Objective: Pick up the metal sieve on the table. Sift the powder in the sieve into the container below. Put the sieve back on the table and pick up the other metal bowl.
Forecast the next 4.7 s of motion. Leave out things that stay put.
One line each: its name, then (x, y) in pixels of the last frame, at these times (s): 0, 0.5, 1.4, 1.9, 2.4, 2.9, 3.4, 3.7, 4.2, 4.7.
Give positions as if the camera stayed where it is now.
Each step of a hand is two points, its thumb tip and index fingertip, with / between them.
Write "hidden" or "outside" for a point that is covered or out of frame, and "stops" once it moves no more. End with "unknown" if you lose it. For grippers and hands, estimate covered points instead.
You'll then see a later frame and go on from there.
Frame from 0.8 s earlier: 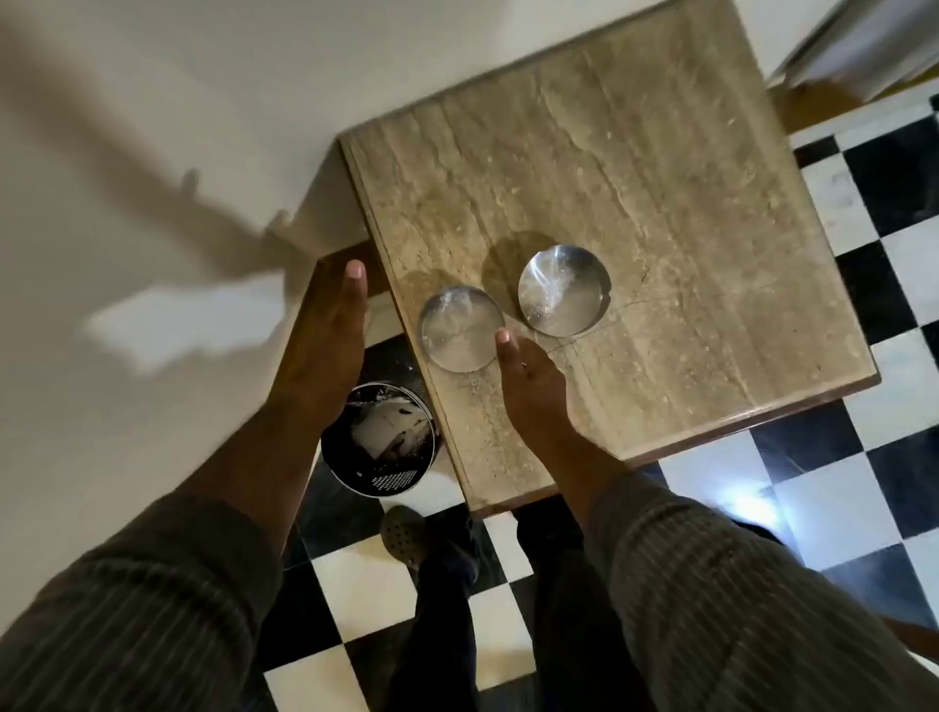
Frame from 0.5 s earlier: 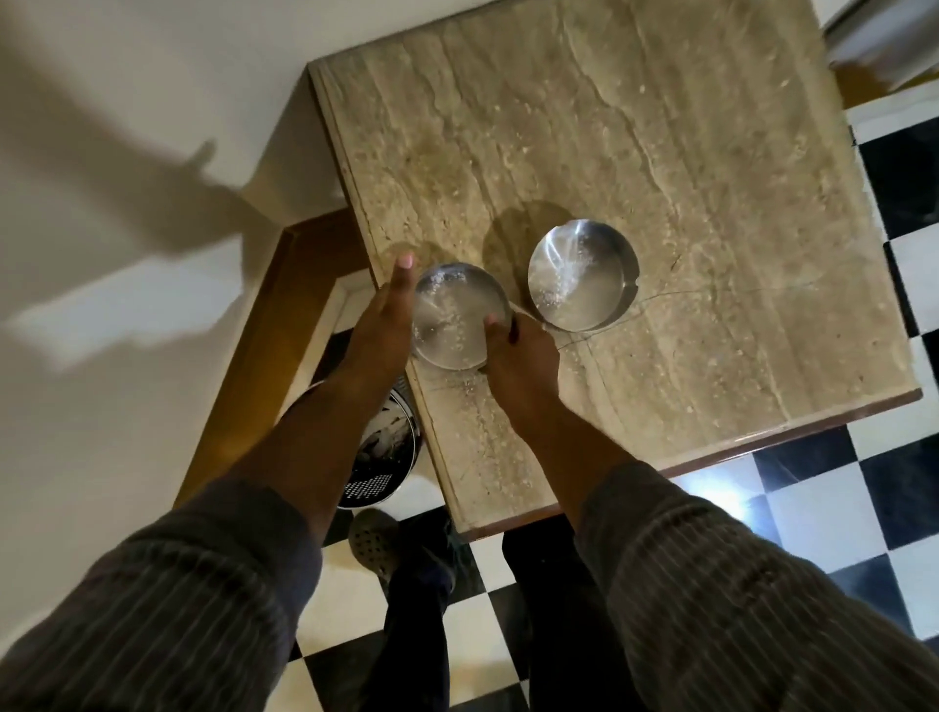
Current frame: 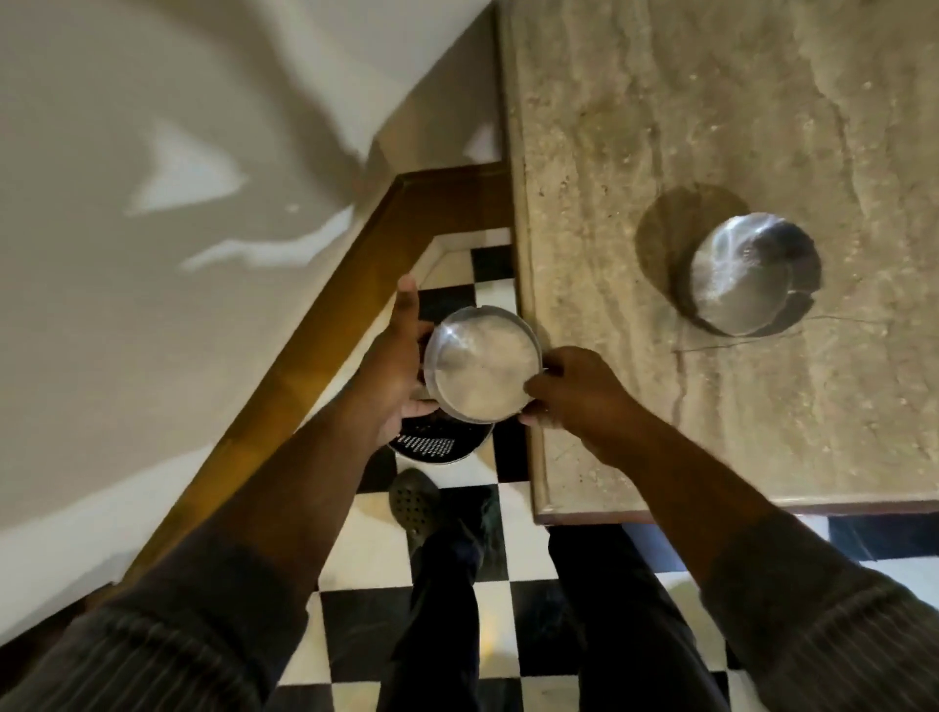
round steel bowl (sieve): (481, 364) (377, 418) (424, 421) (428, 401) (413, 390) (420, 395) (548, 314) (587, 301) stops
left hand: (409, 280)/(453, 331) (381, 396)/(400, 410) (435, 471)/(417, 355) (434, 451)/(415, 347) (408, 385)/(396, 359) (363, 379)/(381, 375) (508, 261)/(518, 285) (566, 249)/(572, 275) (773, 189)/(704, 246) (842, 167)/(752, 228)
right hand: (532, 388)/(519, 368) (417, 420)/(401, 380) (433, 506)/(420, 399) (463, 474)/(426, 404) (441, 418)/(426, 378) (460, 400)/(448, 398) (590, 345)/(570, 343) (614, 340)/(596, 343) (791, 312)/(766, 330) (799, 334)/(782, 317)

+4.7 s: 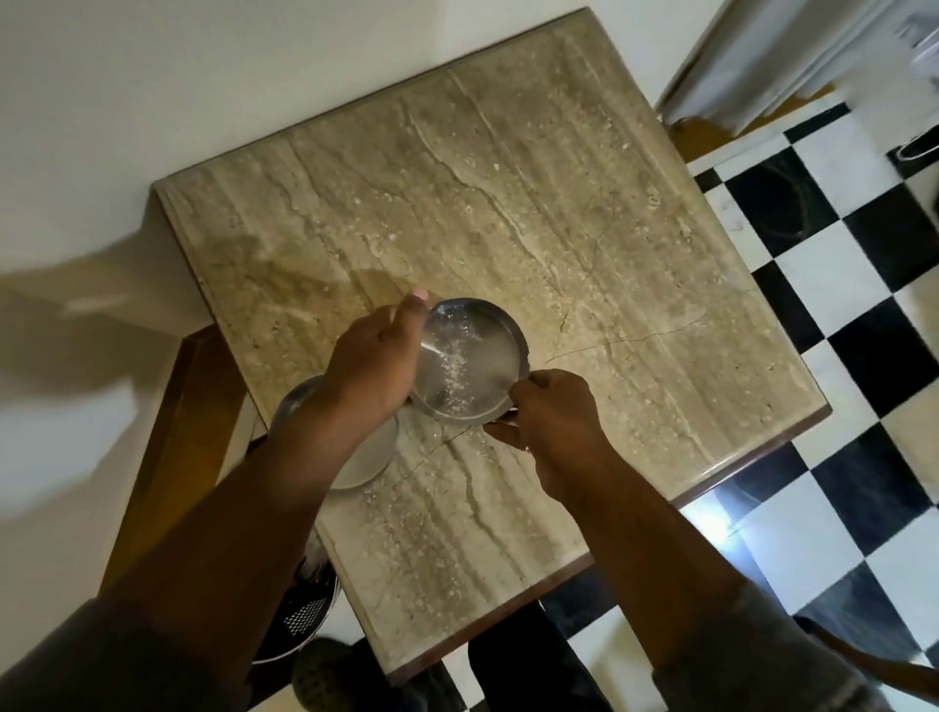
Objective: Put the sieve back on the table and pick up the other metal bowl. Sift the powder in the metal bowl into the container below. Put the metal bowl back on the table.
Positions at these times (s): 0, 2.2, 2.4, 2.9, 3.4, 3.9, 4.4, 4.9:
round steel bowl: (468, 360) (229, 590) (237, 601) (236, 620) (217, 590) (214, 574) (322, 437) (467, 372)
left hand: (424, 274)/(431, 321) (228, 689)/(156, 539) (242, 691)/(180, 550) (251, 696)/(169, 563) (105, 609)/(137, 593) (37, 617)/(121, 591) (140, 439)/(235, 434) (402, 358)/(433, 368)
right hand: (517, 394)/(501, 382) outside/(210, 595) outside/(193, 615) outside/(198, 619) (223, 612)/(231, 566) (240, 561)/(239, 569) (376, 428)/(367, 456) (518, 359)/(515, 386)

